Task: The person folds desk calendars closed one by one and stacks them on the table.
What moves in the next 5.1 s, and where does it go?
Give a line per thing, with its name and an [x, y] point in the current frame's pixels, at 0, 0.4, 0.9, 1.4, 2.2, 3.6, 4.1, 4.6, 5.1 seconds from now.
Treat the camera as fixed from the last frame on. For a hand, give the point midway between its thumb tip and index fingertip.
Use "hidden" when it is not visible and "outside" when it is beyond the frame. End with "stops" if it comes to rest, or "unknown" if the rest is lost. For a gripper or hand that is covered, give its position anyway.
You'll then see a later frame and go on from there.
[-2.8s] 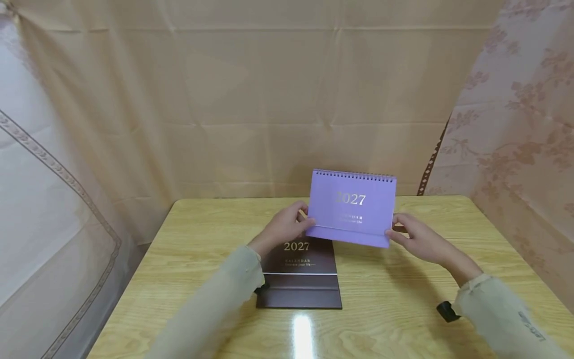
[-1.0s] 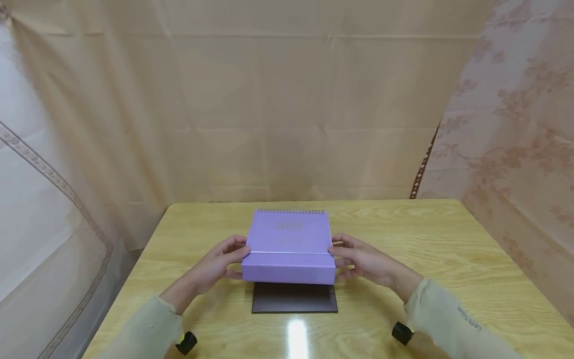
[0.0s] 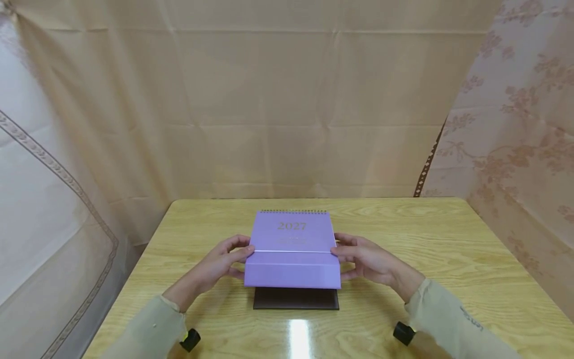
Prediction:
purple desk calendar: [292, 245] [292, 246] [294, 245] [293, 245] [299, 248] [295, 263] [294, 268] stops
left hand: [256, 247] [256, 245] [257, 244] [257, 242] [263, 241] [261, 255] [261, 261] [263, 259] [266, 259]
right hand: [330, 242] [332, 242] [333, 241] [332, 241] [335, 242] [331, 256] [328, 260] [331, 259] [333, 260]

